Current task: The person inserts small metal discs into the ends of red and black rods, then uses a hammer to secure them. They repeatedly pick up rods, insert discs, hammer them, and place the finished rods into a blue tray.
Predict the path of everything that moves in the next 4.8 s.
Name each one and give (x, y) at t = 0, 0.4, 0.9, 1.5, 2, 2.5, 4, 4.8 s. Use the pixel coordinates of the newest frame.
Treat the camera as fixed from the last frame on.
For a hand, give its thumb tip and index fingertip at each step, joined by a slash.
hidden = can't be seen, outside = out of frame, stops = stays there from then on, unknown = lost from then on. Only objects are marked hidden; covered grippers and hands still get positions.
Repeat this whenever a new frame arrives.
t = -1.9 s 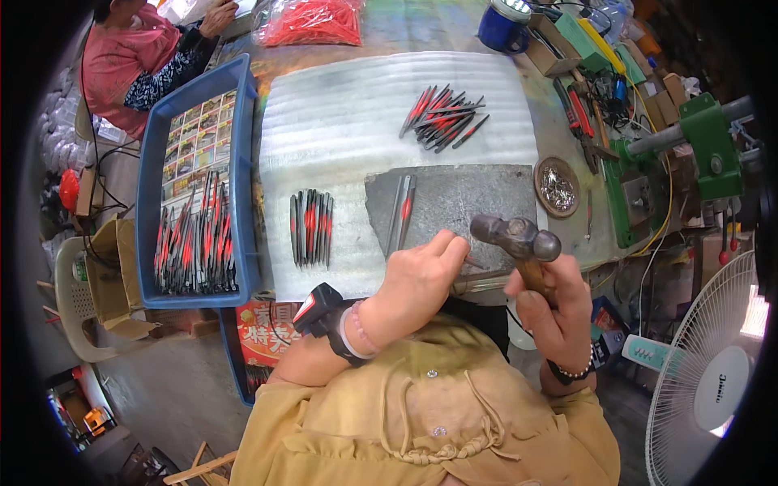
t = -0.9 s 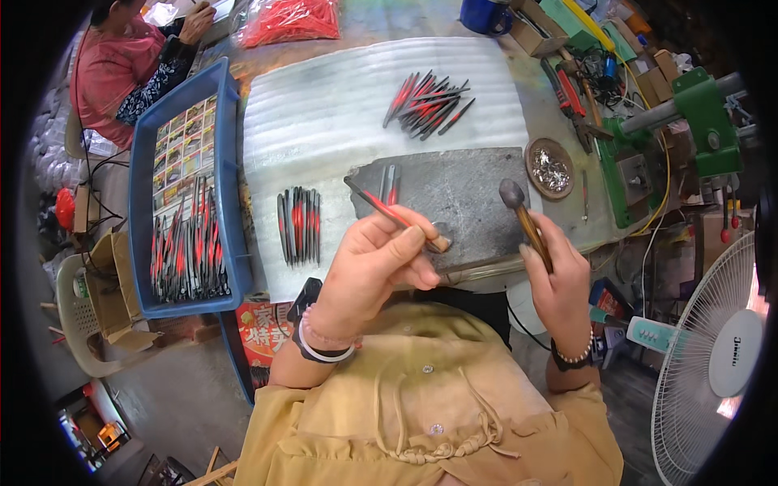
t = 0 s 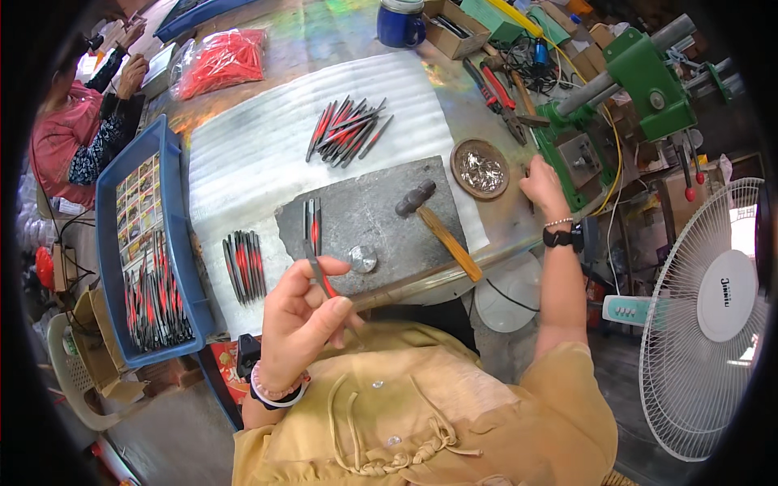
red and black rod: (323, 279) (372, 274) (360, 302) (349, 333) (346, 334) (339, 342) (225, 276) (225, 276)
thin red and black rod tool: (526, 174) (484, 290) (364, 297) (352, 299) (358, 310) (349, 324) (359, 336) (343, 319)
red and black rod: (306, 222) (306, 222) (306, 222) (306, 222) (306, 222) (306, 222) (291, 254) (347, 316)
left hand: (337, 298)/(346, 279) (371, 295)/(382, 271) (365, 315)/(370, 299) (363, 315)/(361, 317) (347, 287)/(366, 294) (344, 302)/(358, 307) (292, 272)/(273, 230) (352, 322)/(353, 309)
right hand: (529, 176)/(534, 167) (493, 266)/(483, 268) (371, 301)/(370, 289) (362, 297)/(369, 297) (359, 262)/(369, 271) (354, 275)/(364, 286) (371, 304)/(375, 306) (357, 307)/(362, 305)

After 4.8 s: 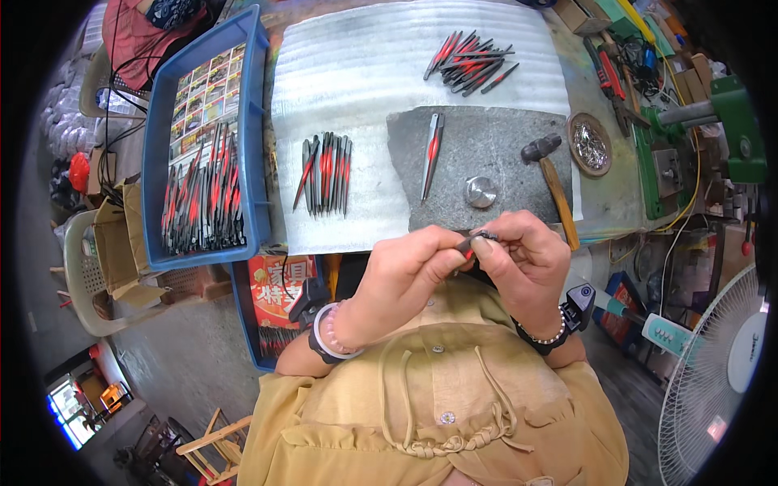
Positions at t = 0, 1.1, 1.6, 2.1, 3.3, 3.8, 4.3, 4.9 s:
thin red and black rod tool: (473, 249) (474, 248) (469, 282) (477, 265) (475, 246) (468, 248) (479, 262) (487, 273)
red and black rod: (462, 249) (459, 287) (461, 295) (465, 275) (463, 267) (454, 267) (406, 213) (360, 164)
left hand: (460, 257)/(463, 243) (469, 276)/(459, 279) (470, 276)/(470, 281) (478, 252)/(467, 264) (476, 244)/(460, 260) (465, 244)/(452, 261) (328, 163)/(317, 175) (443, 151)/(423, 144)
right hand: (477, 241)/(481, 240) (473, 252)/(481, 254) (473, 241)/(483, 250) (476, 209)/(483, 221) (487, 203)/(489, 217) (476, 204)/(477, 219) (499, 217)/(498, 229) (506, 230)/(506, 237)

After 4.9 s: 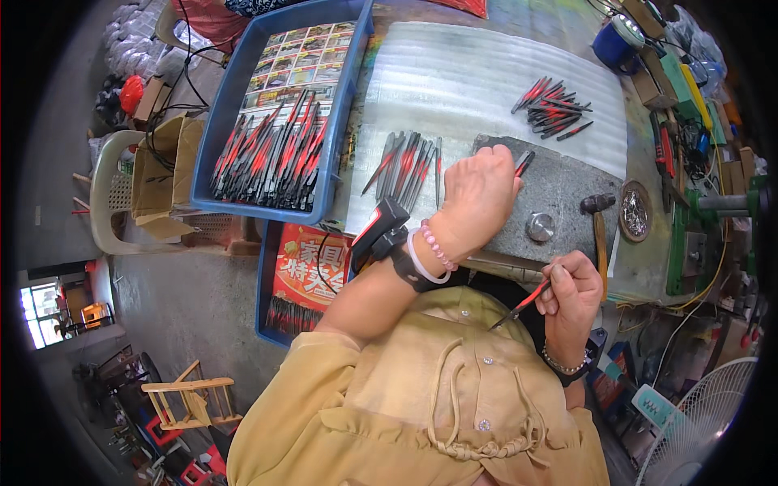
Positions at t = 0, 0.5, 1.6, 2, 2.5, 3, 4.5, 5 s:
thin red and black rod tool: (530, 299) (526, 302) (535, 270) (522, 291) (532, 279) (526, 288) (517, 305) (514, 305)
red and black rod: (520, 163) (526, 180) (517, 282) (512, 292) (520, 292) (514, 297) hidden hidden
left hand: (516, 182)/(501, 170) (517, 201)/(514, 180) (513, 291)/(505, 288) (523, 271)/(523, 272) (527, 261)/(533, 263) (526, 271)/(529, 272) (514, 183)/(504, 177) (509, 181)/(504, 171)
right hand: (556, 265)/(554, 272) (550, 272)/(549, 276) (528, 272)/(531, 277) (537, 241)/(539, 258) (546, 236)/(549, 255) (548, 244)/(547, 264) (537, 272)/(538, 280) (533, 273)/(534, 281)

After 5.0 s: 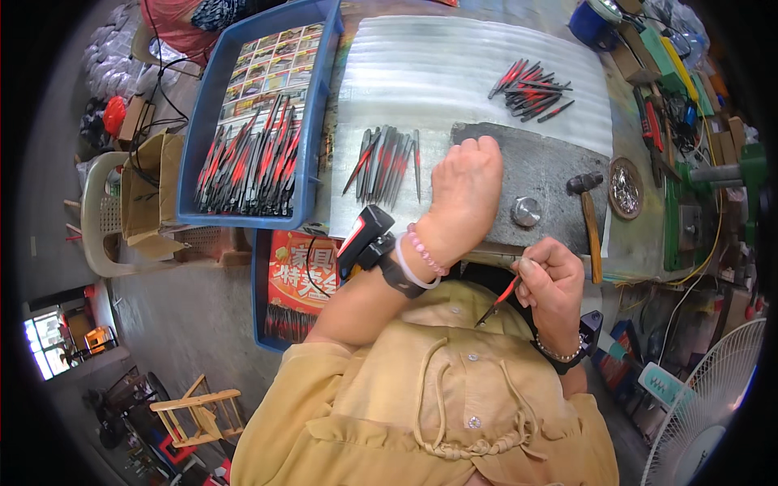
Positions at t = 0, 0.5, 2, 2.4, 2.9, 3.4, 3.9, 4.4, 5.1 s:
thin red and black rod tool: (504, 294) (499, 300) (529, 269) (527, 277) (512, 281) (528, 266) (529, 269) (528, 271) (532, 278)
red and black rod: (505, 161) (505, 161) (513, 273) (509, 283) (500, 291) (518, 281) (519, 285) stops
left hand: (491, 167)/(485, 158) (488, 169)/(486, 154) (503, 284)/(503, 276) (501, 294)/(503, 282) (507, 284)/(501, 283) (525, 248)/(526, 256) (524, 254)/(527, 259) (524, 254)/(524, 260) (532, 266)/(532, 267)
right hand: (522, 260)/(524, 268) (512, 271)/(514, 277) (518, 273)/(524, 270) (519, 281)/(529, 276) (521, 254)/(530, 267) (541, 220)/(543, 237) (542, 224)/(546, 243) (540, 226)/(543, 243) (549, 237)/(547, 251)

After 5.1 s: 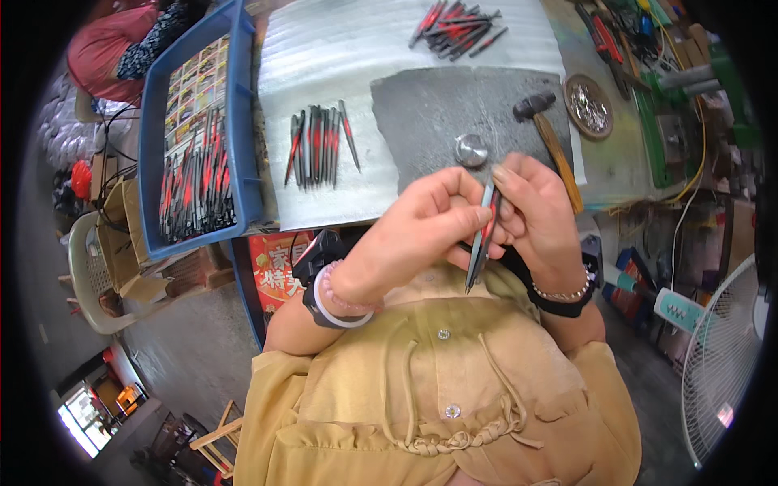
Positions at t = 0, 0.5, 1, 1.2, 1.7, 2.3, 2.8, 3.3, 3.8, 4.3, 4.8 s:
thin red and black rod tool: (490, 222) (628, 145) (620, 133) stops
red and black rod: (478, 238) (294, 128) hidden hidden hidden hidden hidden hidden hidden hidden hidden
bundle of red and black rods: (317, 146) (317, 146) (317, 146) (317, 146) (323, 136) (312, 136) (299, 129) (346, 110) (436, 140) (434, 256) (478, 220)
left hand: (487, 209)/(488, 210) (310, 144)/(306, 142) (308, 136)/(299, 128) (289, 149)/(274, 138) (349, 146)/(301, 113) (315, 135)/(298, 102) (300, 132)/(274, 102) (368, 135)/(316, 71) (459, 151)/(420, 99) (463, 250)/(497, 192) (420, 175)/(474, 190)
right hand: (501, 172)/(504, 189) (638, 113)/(634, 123) (632, 119)/(635, 123) (638, 132)/(636, 131) (603, 153)/(604, 148) (464, 222)/(468, 209) (452, 186)/(455, 171) (446, 176)/(444, 150) (437, 212)/(453, 100) (473, 229)/(444, 192) (478, 250)/(478, 222)

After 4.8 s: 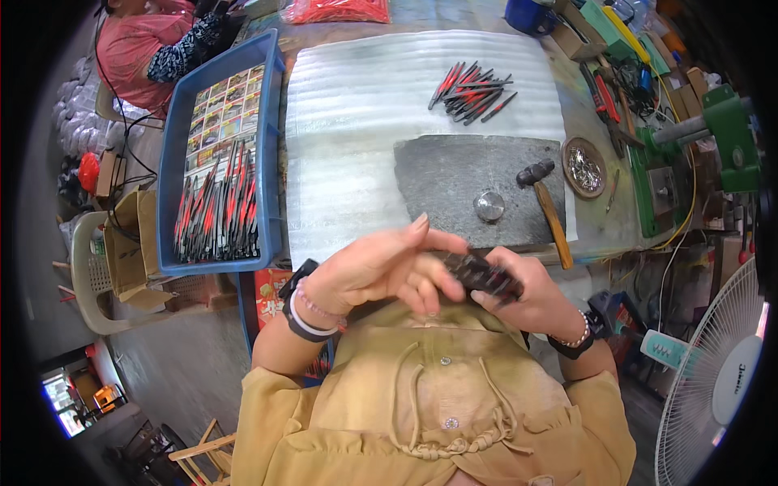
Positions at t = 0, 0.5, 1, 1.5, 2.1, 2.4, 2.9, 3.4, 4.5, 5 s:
bundle of red and black rods: (480, 276) (446, 248) (430, 223) (429, 326) (429, 332) (429, 334) (429, 330) stops
left hand: (437, 238)/(478, 250) (475, 247)/(475, 246) (457, 233)/(458, 221) (445, 342)/(457, 322) (437, 336)/(449, 319) (433, 344)/(446, 315) (434, 339)/(445, 307) (430, 334)/(443, 310) (428, 338)/(439, 307) (425, 334)/(435, 309)
right hand: (478, 300)/(480, 276) (448, 302)/(421, 277) (494, 271)/(490, 247) (424, 319)/(412, 304) (431, 320)/(412, 306) (428, 326)/(411, 313) (433, 315)/(413, 307) (434, 314)/(415, 307) (435, 314)/(407, 307) (438, 303)/(409, 301)

